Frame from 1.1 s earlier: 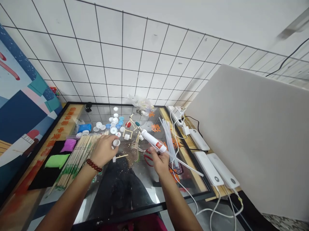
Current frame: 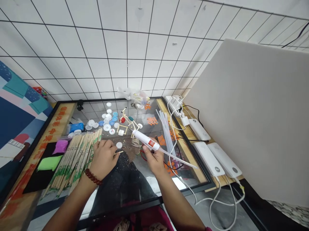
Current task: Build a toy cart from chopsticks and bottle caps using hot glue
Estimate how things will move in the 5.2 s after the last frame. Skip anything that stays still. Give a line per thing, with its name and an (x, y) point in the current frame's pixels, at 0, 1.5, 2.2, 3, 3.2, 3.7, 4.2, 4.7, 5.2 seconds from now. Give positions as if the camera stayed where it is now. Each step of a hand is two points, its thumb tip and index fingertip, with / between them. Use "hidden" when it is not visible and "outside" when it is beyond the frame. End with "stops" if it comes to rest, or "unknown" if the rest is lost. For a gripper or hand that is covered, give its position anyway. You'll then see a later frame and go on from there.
white hot glue gun: hidden (139, 145) (133, 148) (131, 151) (133, 150) (132, 151) (133, 151) (134, 150) (142, 148)
white bottle cap: (119, 146) (119, 145) (116, 140) (115, 143) (115, 142) (114, 144) (115, 145) (115, 145) (112, 140)
left hand: (118, 152)/(117, 152) (119, 146)/(119, 145) (115, 142)/(116, 138) (114, 144)/(115, 141) (114, 144)/(115, 142) (114, 146)/(114, 147) (115, 146)/(114, 148) (115, 145)/(115, 147) (113, 142)/(113, 137)

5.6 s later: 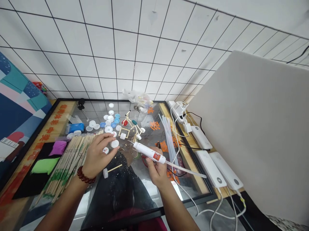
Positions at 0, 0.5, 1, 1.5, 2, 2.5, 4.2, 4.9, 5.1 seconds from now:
white hot glue gun: (150, 153) (140, 157) (137, 159) (137, 158) (149, 154) (151, 154) (164, 131) (160, 126) (161, 127)
white bottle cap: (115, 144) (118, 147) (118, 148) (119, 149) (116, 147) (115, 142) (98, 140) stops
left hand: (116, 144)/(117, 140) (119, 148)/(121, 144) (118, 150)/(120, 145) (119, 151)/(121, 147) (118, 148)/(117, 144) (115, 146)/(115, 139) (98, 141)/(96, 135) (96, 143)/(92, 136) (96, 143)/(93, 137)
right hand: (148, 158)/(147, 152) (141, 161)/(140, 157) (141, 162)/(138, 157) (141, 162)/(138, 156) (148, 160)/(145, 153) (149, 160)/(148, 152) (160, 137)/(160, 133) (159, 133)/(162, 130) (164, 142)/(167, 139)

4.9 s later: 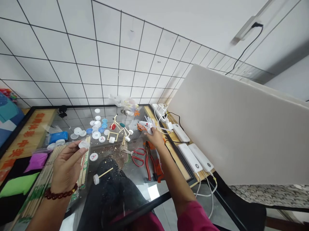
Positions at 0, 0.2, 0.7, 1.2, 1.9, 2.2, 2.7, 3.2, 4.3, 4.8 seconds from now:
white bottle cap: (84, 146) (84, 145) (81, 145) (78, 146) (106, 155) (108, 155) (110, 158) (111, 158) (114, 159) (115, 161)
chopstick axle with a cap wheel: (103, 175) (103, 175) (103, 175) (101, 177) (124, 155) (121, 156) (120, 157) (123, 155) (123, 158) (124, 160)
left hand: (84, 148)/(79, 142) (84, 148)/(80, 142) (82, 148)/(79, 142) (75, 148)/(79, 143) (102, 156)/(106, 149) (105, 155)/(109, 150) (107, 157)/(110, 153) (109, 160)/(112, 153) (113, 163)/(112, 154) (114, 162)/(117, 158)
right hand: (145, 133)/(148, 130) (151, 140)/(153, 137) (105, 184)/(93, 169) (99, 183)/(97, 176) (121, 159)/(126, 145) (119, 159)/(124, 146) (113, 160)/(117, 150) (114, 159)/(121, 146) (115, 160)/(115, 160) (116, 162)/(116, 162)

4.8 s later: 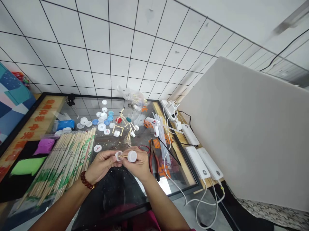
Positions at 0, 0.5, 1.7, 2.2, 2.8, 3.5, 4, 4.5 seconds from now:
white bottle cap: (119, 156) (119, 155) (113, 148) (113, 148) (114, 147) (114, 150) (116, 156) (111, 149)
chopstick axle with a cap wheel: (127, 156) (129, 156) (123, 151) (120, 152) (123, 149) (122, 158) (129, 155) (117, 165)
left hand: (118, 158)/(121, 153) (119, 158)/(119, 151) (116, 152)/(113, 144) (116, 152)/(115, 143) (114, 150)/(116, 141) (116, 153)/(114, 140) (116, 161)/(116, 138) (110, 146)/(112, 148)
right hand: (120, 158)/(120, 158) (121, 157)/(121, 158) (122, 157)/(123, 144) (121, 155)/(121, 155) (124, 152)/(124, 153) (119, 156)/(120, 157) (128, 151)/(128, 153) (115, 161)/(115, 162)

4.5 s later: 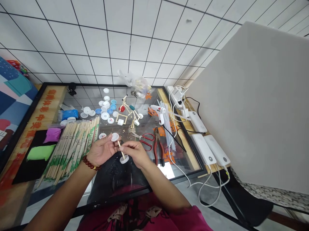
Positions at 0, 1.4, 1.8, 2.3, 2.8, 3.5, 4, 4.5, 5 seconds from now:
white hot glue gun: (159, 112) (159, 112) (159, 112) (159, 112) (159, 112) (159, 112) (159, 112) (158, 110) (149, 125)
white bottle cap: (115, 137) (117, 153) (118, 153) (119, 152) (117, 154) (115, 148) (108, 136) (106, 132) (100, 130)
chopstick axle with a cap wheel: (122, 152) (119, 160) hidden hidden hidden (115, 157) (122, 154) stops
left hand: (113, 134)/(116, 136) (118, 157)/(123, 150) (119, 158)/(123, 151) (120, 156)/(123, 151) (118, 156)/(122, 153) (115, 151)/(117, 144) (111, 141)/(110, 130) (107, 134)/(107, 129) (98, 130)/(106, 127)
right hand: (119, 148)/(120, 149) (116, 155)/(120, 159) (119, 153)/(123, 158) (121, 152)/(123, 157) (119, 153)/(123, 159) (117, 151)/(121, 157) (124, 148)/(127, 151) (155, 116)/(160, 114) (147, 132)/(148, 124)

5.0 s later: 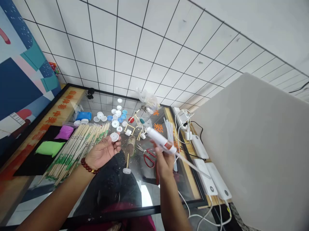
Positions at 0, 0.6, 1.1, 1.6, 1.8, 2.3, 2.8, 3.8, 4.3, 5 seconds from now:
white hot glue gun: (161, 141) (133, 150) (134, 154) (132, 149) (145, 148) (139, 151) (137, 150) (133, 152) (131, 153) (139, 154)
white bottle cap: (114, 137) (116, 139) (117, 141) (116, 139) (104, 130) (112, 137) (114, 139) stops
left hand: (113, 137)/(119, 135) (116, 140)/(118, 137) (116, 143)/(117, 142) (116, 139)/(111, 137) (108, 134)/(104, 131) (111, 138)/(112, 134) (112, 141)/(116, 137) (111, 143)/(118, 138) (113, 144)/(120, 141) (113, 142)/(117, 139)
right hand: (157, 147)/(158, 140) (134, 158)/(133, 149) (134, 162)/(132, 154) (134, 159)/(135, 151) (143, 157)/(142, 150) (139, 159)/(141, 150) (137, 159)/(137, 150) (134, 160)/(135, 150) (134, 161)/(134, 152) (138, 162)/(140, 151)

